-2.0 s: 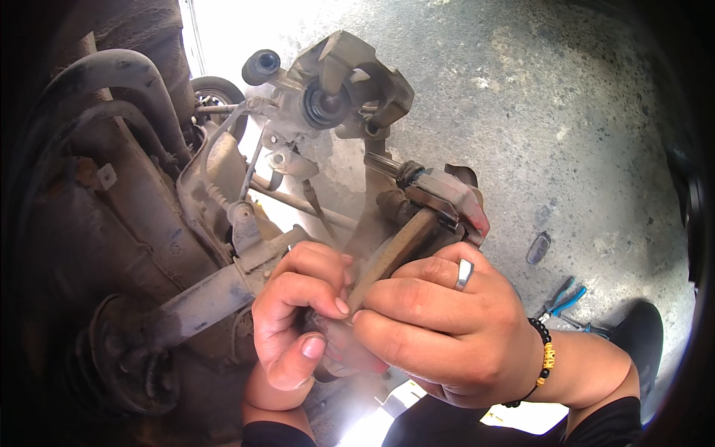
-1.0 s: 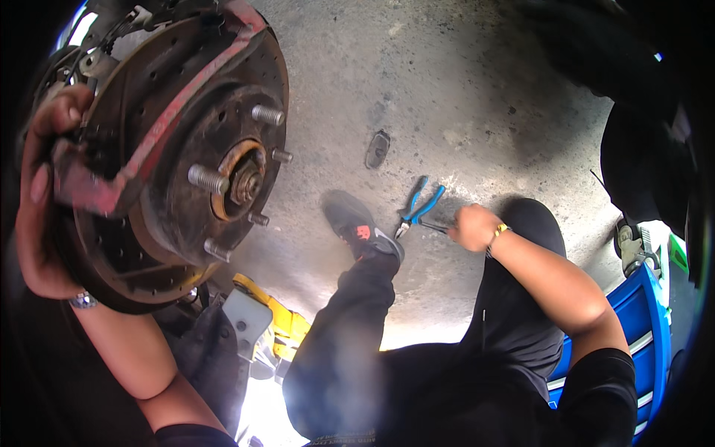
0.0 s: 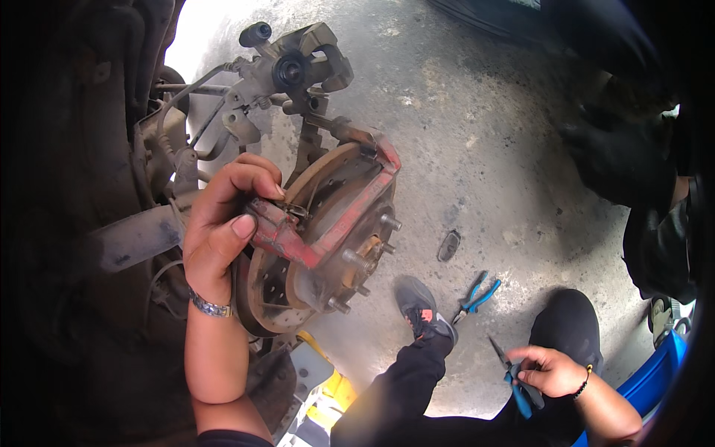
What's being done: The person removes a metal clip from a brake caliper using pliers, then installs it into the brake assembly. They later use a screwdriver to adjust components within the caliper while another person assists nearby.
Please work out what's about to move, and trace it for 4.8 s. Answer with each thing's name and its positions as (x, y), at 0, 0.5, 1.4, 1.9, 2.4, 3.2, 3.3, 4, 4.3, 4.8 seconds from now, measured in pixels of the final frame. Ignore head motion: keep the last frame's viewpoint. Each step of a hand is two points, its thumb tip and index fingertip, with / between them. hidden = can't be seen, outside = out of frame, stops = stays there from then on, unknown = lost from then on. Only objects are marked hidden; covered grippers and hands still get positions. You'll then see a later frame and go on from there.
blue-handled needle-nose pliers: (513, 374) (489, 381) (490, 342) stops
left hand: (244, 231)/(270, 191) (245, 233)/(269, 191) (285, 102)/(296, 88) unknown
right hand: (523, 382)/(510, 364) (490, 423)/(483, 408) unknown

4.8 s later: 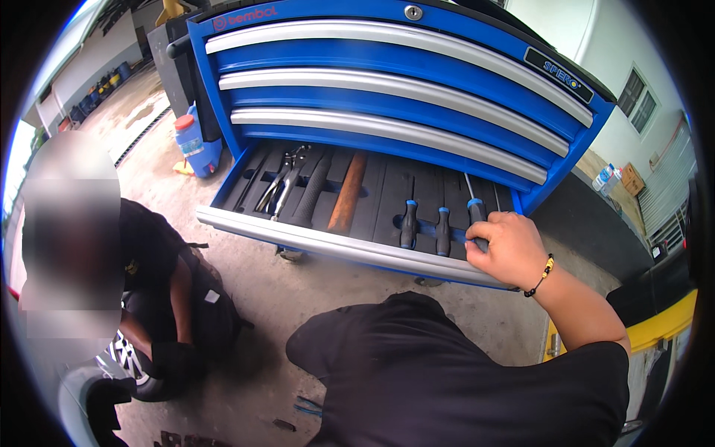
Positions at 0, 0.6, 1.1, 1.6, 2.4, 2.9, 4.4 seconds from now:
black and blue screwdriver: (476, 210) (446, 219) (473, 216) (476, 253) (476, 253) hidden hidden
black and blue flathead screwdriver: (444, 220) (444, 220) (444, 220) (443, 234) (373, 287) (317, 271) (190, 419)
left hand: (178, 446)/outside outside (176, 446)/(171, 446) outside/(169, 438) (177, 445)/outside outside outside
right hand: (471, 245)/(473, 240) (482, 252)/(473, 246) (469, 231)/(477, 202) (453, 234)/(442, 224) (414, 281)/(396, 258) (322, 262)/(315, 254) (197, 435)/(189, 433)

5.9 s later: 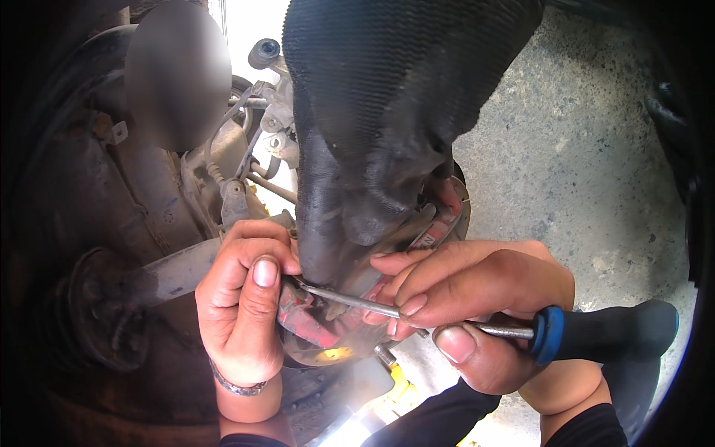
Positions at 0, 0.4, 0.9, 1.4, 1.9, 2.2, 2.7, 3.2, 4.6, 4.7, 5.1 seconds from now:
black and blue flathead screwdriver: (538, 334) (537, 332) (541, 326) (538, 340) (533, 346) (525, 363) (538, 330) (539, 329) (532, 345) (529, 354) (525, 348)
right hand: (439, 346)/(416, 319) (437, 340)/(409, 321) (425, 335)/(410, 318) (372, 319)/(365, 302) (372, 323)/(365, 307) (369, 325)/(365, 316) (373, 320)/(369, 308) (375, 314)/(369, 305) (373, 319)/(377, 315) (373, 324)/(381, 320) (372, 322)/(375, 313)

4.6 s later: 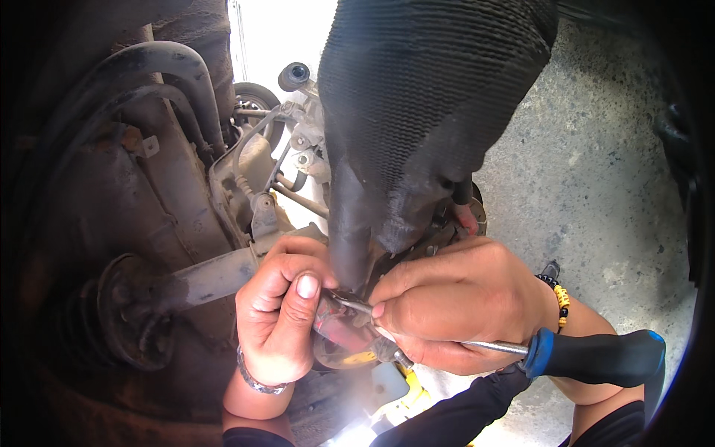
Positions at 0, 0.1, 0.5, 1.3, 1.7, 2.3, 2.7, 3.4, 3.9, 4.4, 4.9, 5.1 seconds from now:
left hand: (313, 277)/(331, 281) (313, 278)/(331, 283) (312, 278)/(330, 283) (318, 287)/(333, 281) stops
right hand: (396, 327)/(400, 324) (396, 331)/(403, 328) (395, 330)/(398, 322) (396, 329)/(393, 319) (396, 325)/(387, 313) (392, 330)/(387, 320) (398, 331)/(392, 319) (393, 328)/(389, 321) (395, 328)/(386, 316) (394, 326)/(390, 320) (395, 328)/(390, 317) (394, 324)/(385, 313)

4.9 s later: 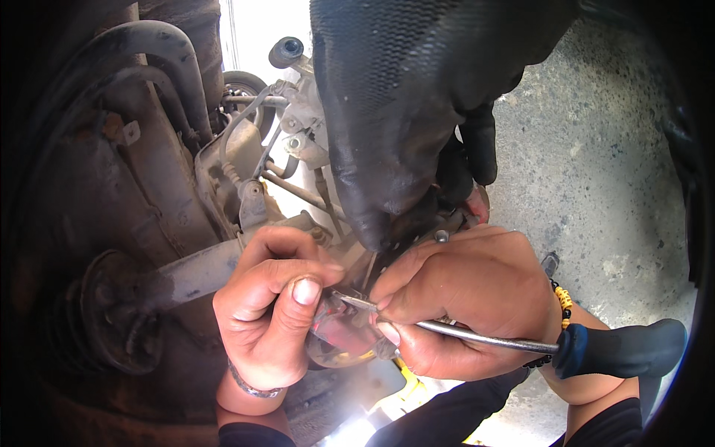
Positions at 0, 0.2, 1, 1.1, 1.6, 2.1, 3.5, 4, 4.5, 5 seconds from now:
black and blue flathead screwdriver: (563, 350) (563, 341) (560, 358) (559, 357) (563, 347) (556, 365) (515, 420) (569, 381) (564, 357) (552, 366)
left hand: (316, 286)/(332, 273) (315, 284)/(331, 274) (316, 287)/(334, 274) (316, 285)/(334, 271) (316, 284)/(335, 271) (319, 287)/(334, 274) (310, 278)/(334, 277) (312, 272)/(336, 272) (311, 278)/(333, 275) unknown
right hand: (400, 325)/(396, 315) (399, 322)/(390, 310) (398, 327)/(392, 318) (396, 326)/(390, 317) (397, 324)/(391, 314) (397, 327)/(396, 320) (400, 394)/(397, 336) (417, 354)/(416, 339) (401, 334)/(402, 318) (395, 329)/(396, 315)

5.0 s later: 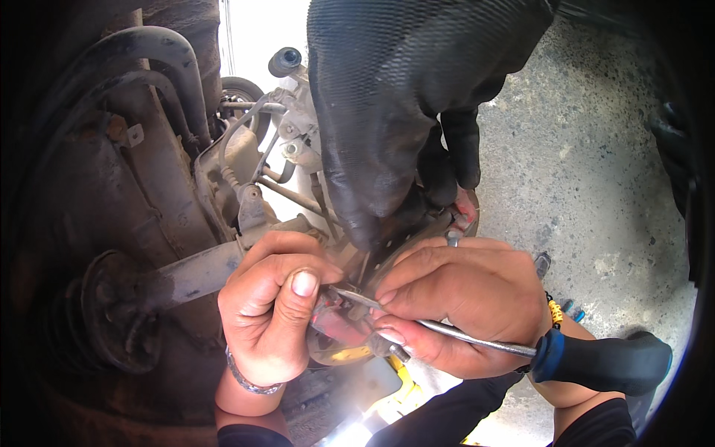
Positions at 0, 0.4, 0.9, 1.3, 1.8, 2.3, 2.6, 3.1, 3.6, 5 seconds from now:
black and blue flathead screwdriver: (542, 354) (545, 338) (547, 337) (548, 335) (474, 410) (409, 415) (430, 405) (404, 411) (555, 351) (527, 366)
right hand: (390, 323)/(391, 308) (388, 318)/(394, 303) (390, 319)/(388, 307) (389, 322)/(391, 307) (378, 348)/(387, 313) (338, 321)/(359, 293) (341, 329)/(354, 286) (335, 318)/(336, 289) (402, 342)/(391, 321) (393, 325)/(391, 317)

